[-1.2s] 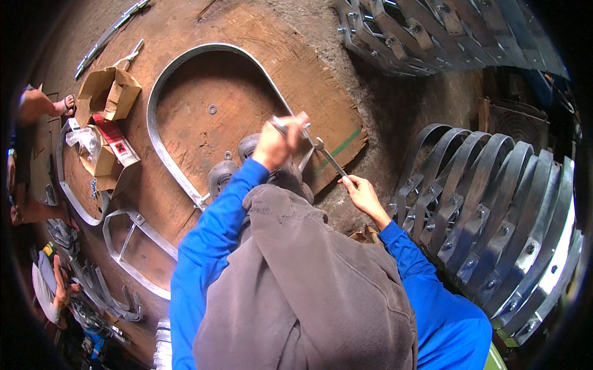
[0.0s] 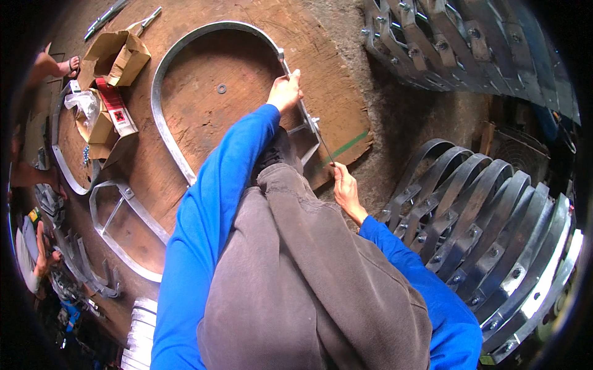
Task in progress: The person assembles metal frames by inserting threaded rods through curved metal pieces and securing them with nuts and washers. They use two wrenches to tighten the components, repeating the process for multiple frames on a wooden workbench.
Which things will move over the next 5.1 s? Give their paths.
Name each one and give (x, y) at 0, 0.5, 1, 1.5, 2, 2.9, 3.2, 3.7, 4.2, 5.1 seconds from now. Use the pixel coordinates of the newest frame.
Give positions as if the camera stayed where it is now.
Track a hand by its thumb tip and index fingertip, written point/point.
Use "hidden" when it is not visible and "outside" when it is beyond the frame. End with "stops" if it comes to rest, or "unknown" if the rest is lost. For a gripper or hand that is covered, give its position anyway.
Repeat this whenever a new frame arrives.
steel ratchet wrench: (293, 88) (297, 85) (297, 83) (295, 84) (294, 84) (307, 103) (303, 103) (220, 103) (174, 205) (206, 205)
slim steel wrench: (325, 148) (329, 142) (328, 144) (316, 103) hidden hidden (304, 70) (328, 88) (302, 84) (293, 91)
left hand: (299, 71)/(296, 88) (305, 73)/(301, 89) (303, 74)/(300, 89) (299, 75)/(300, 89) (297, 78)/(300, 88) (312, 96)/(308, 111) (310, 97)/(307, 115) (221, 93)/(229, 106) (176, 185)/(183, 199) (208, 204)/(211, 206)
right hand: (337, 169)/(335, 164) (338, 160)/(341, 154) (338, 175)/(339, 166) (321, 71)/(317, 58) (289, 24)/(290, 36) (282, 29)/(289, 38) (290, 46)/(301, 45) (330, 45)/(332, 47) (294, 32)/(292, 32) (267, 60)/(268, 55)

